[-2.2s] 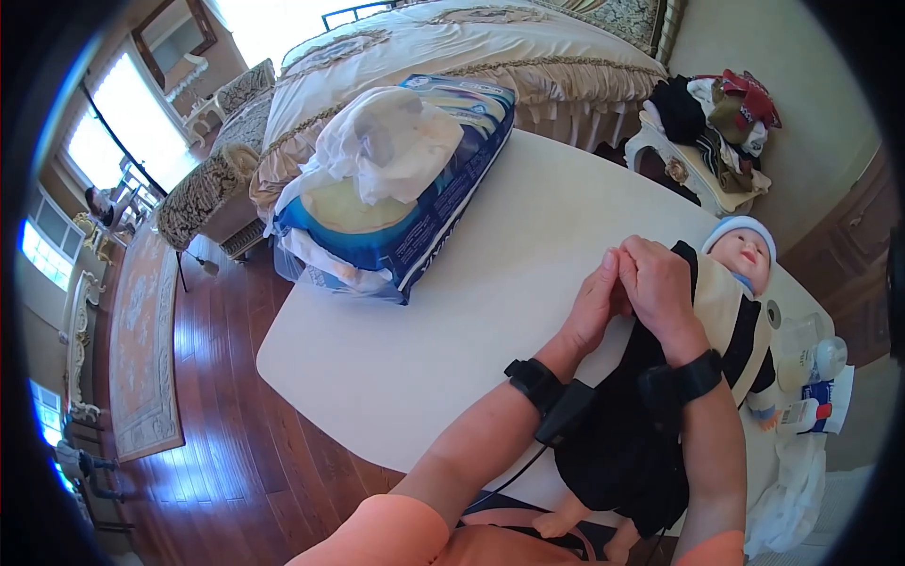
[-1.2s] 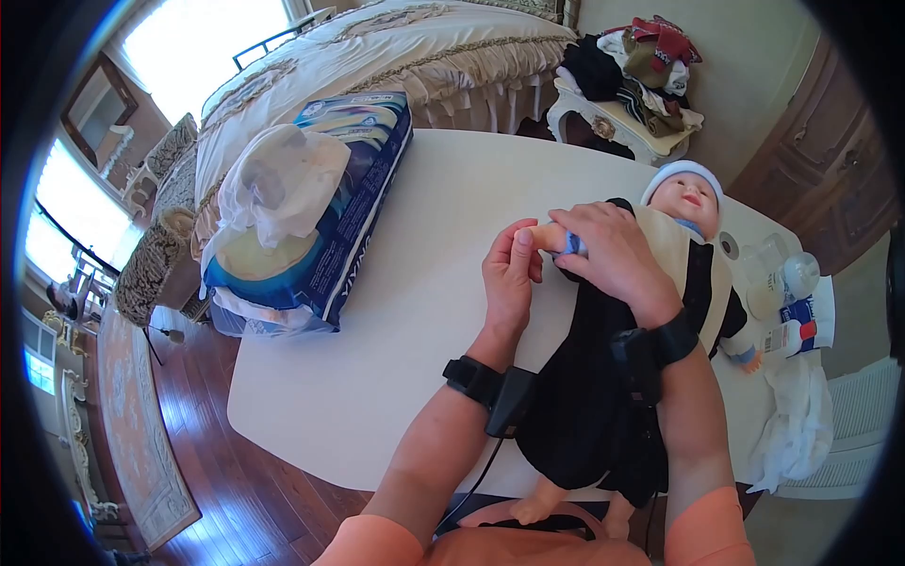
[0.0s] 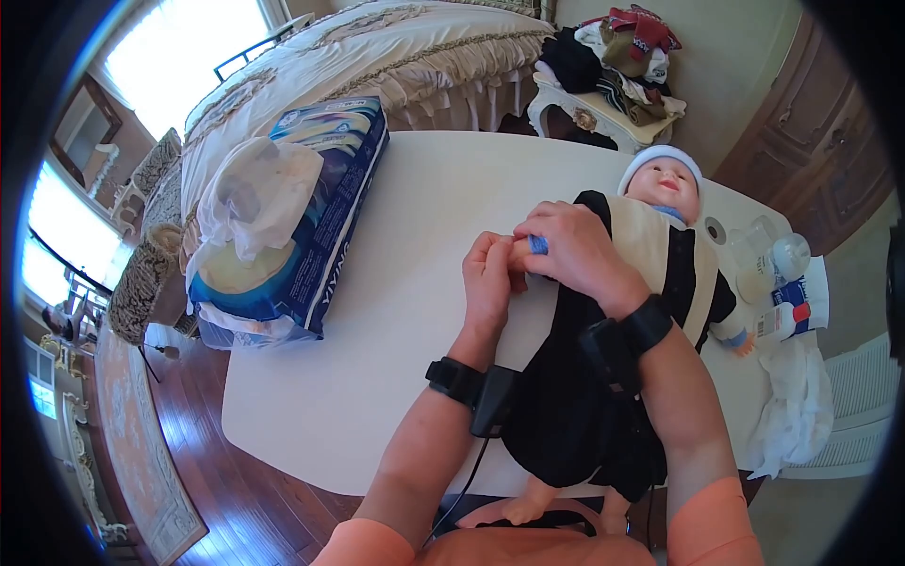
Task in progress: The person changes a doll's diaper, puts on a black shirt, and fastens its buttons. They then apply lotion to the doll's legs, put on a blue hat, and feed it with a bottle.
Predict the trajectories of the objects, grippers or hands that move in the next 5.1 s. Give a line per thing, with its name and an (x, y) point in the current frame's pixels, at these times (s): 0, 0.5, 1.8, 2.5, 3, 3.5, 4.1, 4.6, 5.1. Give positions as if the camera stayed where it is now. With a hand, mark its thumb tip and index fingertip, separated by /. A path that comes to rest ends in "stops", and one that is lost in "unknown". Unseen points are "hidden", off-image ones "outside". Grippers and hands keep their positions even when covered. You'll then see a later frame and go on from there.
left hand: (504, 234)/(516, 244) (504, 235)/(523, 240) (500, 231)/(524, 230) (501, 226)/(531, 223) (483, 225)/(526, 231) (499, 231)/(531, 227) (506, 227)/(517, 232) (515, 227)/(515, 225) (506, 226)/(523, 246)
right hand: (529, 253)/(522, 234) (525, 256)/(523, 237) (527, 262)/(522, 223) (525, 244)/(516, 214) (519, 236)/(514, 215) (524, 215)/(527, 221) (526, 243)/(525, 223) (533, 235)/(530, 214) (525, 235)/(530, 217)

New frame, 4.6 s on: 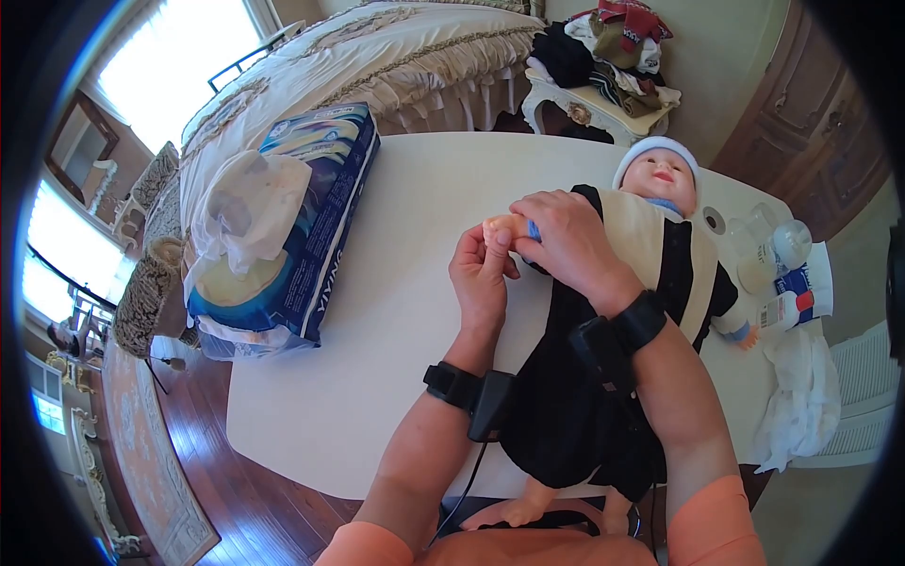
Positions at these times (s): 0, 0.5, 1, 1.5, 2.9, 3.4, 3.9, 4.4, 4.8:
left hand: (504, 227)/(505, 225) (495, 227)/(513, 246) (492, 227)/(507, 246) (471, 225)/(498, 248) (500, 229)/(505, 205) (472, 227)/(495, 204) (479, 225)/(516, 225) stops
right hand: (522, 235)/(519, 214) (514, 235)/(519, 216) (514, 234)/(514, 213) (502, 265)/(520, 243) (509, 234)/(511, 219) (502, 231)/(515, 230) (490, 248)/(507, 234) (502, 246)/(498, 229) (501, 244)/(499, 229)

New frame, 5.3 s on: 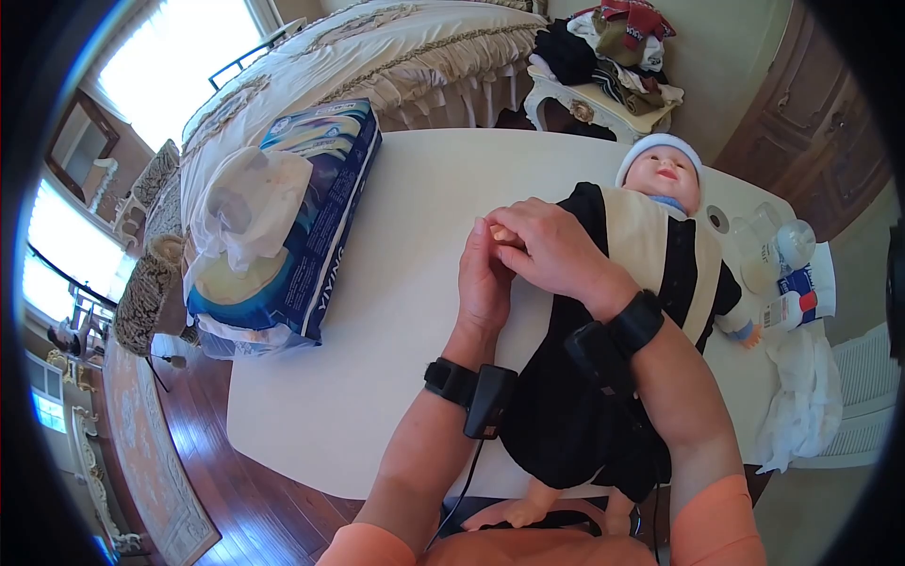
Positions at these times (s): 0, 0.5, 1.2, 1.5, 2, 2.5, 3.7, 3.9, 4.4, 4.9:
baby doll in black and cream shirt and blue hat: (631, 304) (630, 304) (629, 303) (630, 304) (629, 304) (636, 322) (630, 343) (624, 336) (652, 353) (635, 348)
left hand: (472, 219)/(512, 217) (477, 221)/(512, 222) (478, 225)/(510, 221) (485, 229)/(504, 217) (491, 232)/(501, 219) (471, 223)/(504, 214) (550, 285)/(544, 271) (738, 350)/(734, 340) (702, 354)/(699, 339) (709, 320)/(682, 330)
right hand: (501, 243)/(497, 223) (504, 248)/(502, 227) (501, 248)/(504, 228) (500, 252)/(497, 230) (500, 254)/(493, 232) (697, 312)/(693, 294) (742, 303)/(748, 289) (732, 293)/(739, 271) (727, 339)/(724, 330) (722, 342)/(721, 333)

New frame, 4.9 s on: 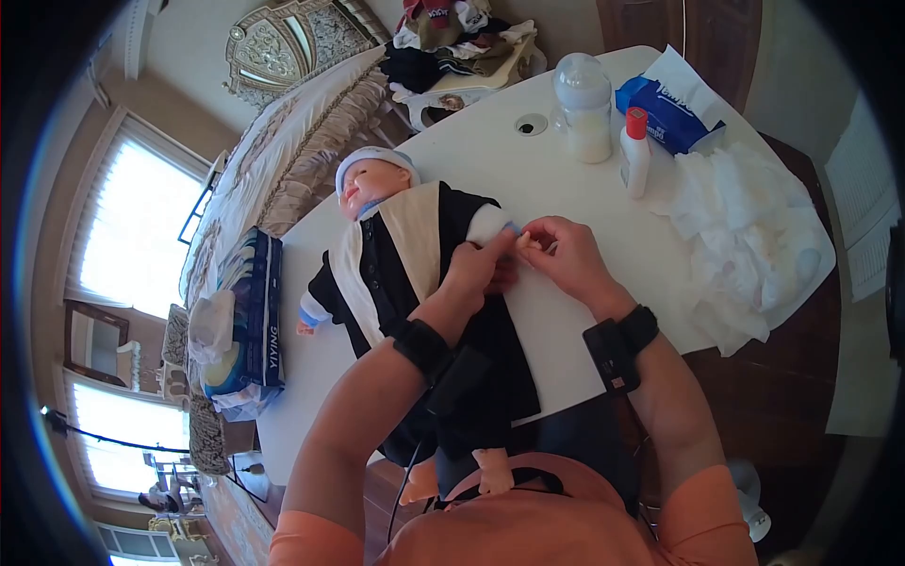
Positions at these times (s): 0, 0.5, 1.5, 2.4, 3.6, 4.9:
left hand: (511, 230)/(508, 253) (467, 209)/(485, 213) (470, 208)/(487, 217) (473, 211)/(485, 229) (483, 216)/(501, 228) (477, 211)/(505, 217)
right hand: (524, 243)/(530, 234) (517, 250)/(522, 236) (515, 248)/(521, 241) (513, 252)/(513, 230) (511, 248)/(522, 236) (526, 221)/(508, 262)

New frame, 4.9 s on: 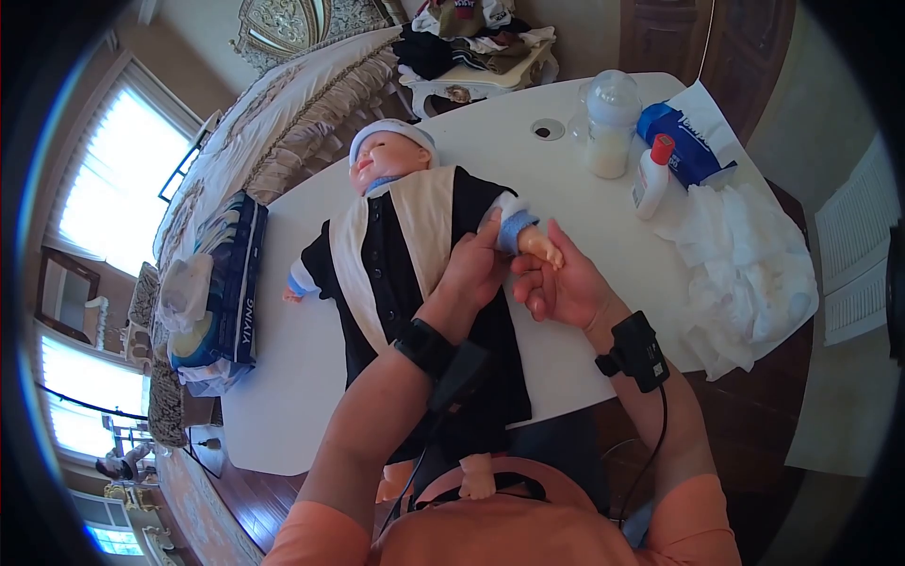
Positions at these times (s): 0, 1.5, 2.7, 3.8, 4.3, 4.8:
left hand: (492, 207)/(517, 218) (492, 205)/(514, 217) (499, 209)/(506, 222) (508, 212)/(519, 231) (504, 210)/(517, 229) (511, 219)/(513, 231)
right hand: (547, 225)/(522, 263) (522, 252)/(529, 279) (526, 239)/(516, 281) (544, 226)/(517, 258) (538, 236)/(515, 248) (513, 262)/(520, 263)

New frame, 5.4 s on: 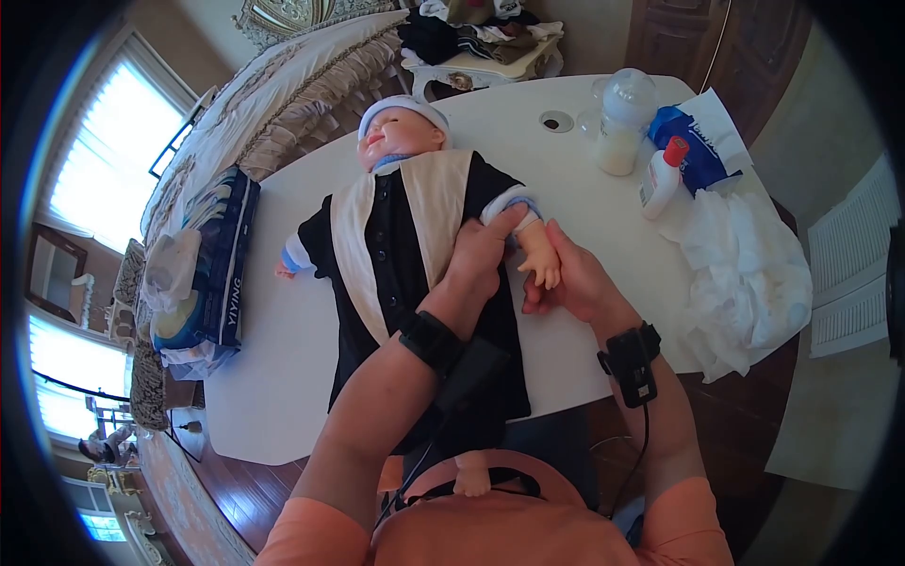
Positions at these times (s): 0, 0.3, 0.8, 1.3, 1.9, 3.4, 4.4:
right hand: (551, 222)/(522, 270) (526, 244)/(519, 266) (558, 220)/(540, 251) (565, 217)/(548, 247) (552, 225)/(545, 247) (533, 240)/(510, 264) (559, 220)/(541, 249)

